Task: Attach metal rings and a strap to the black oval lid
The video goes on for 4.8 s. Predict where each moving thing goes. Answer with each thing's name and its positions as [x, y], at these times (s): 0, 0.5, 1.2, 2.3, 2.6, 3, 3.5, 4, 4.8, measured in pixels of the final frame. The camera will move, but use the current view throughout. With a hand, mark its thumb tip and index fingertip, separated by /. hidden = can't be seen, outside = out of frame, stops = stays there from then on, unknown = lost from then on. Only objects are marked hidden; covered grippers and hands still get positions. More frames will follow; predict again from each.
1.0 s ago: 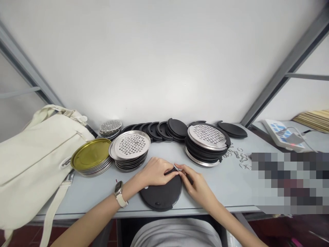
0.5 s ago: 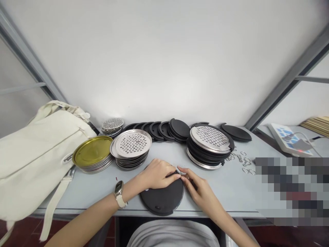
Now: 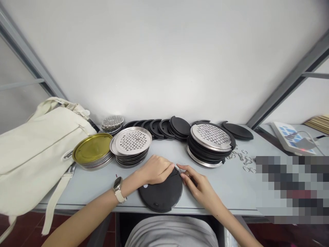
left hand: [174, 166]/[168, 172] [167, 155]/[164, 161] [169, 158]/[168, 160] [169, 158]/[166, 163] stops
right hand: [183, 175]/[177, 167] [183, 174]/[177, 167] [183, 175]/[176, 166] [184, 172]/[180, 169] [185, 172]/[180, 166] [183, 172]/[180, 169] [182, 173]/[179, 170] [181, 174]/[175, 167] [181, 174]/[180, 174]

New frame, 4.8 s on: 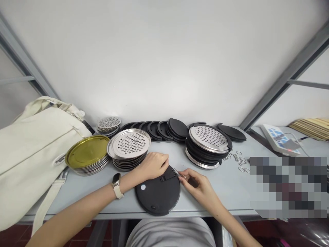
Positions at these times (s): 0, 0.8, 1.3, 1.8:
small metal ring clip: [177, 172] [177, 173] [178, 175] [183, 176]

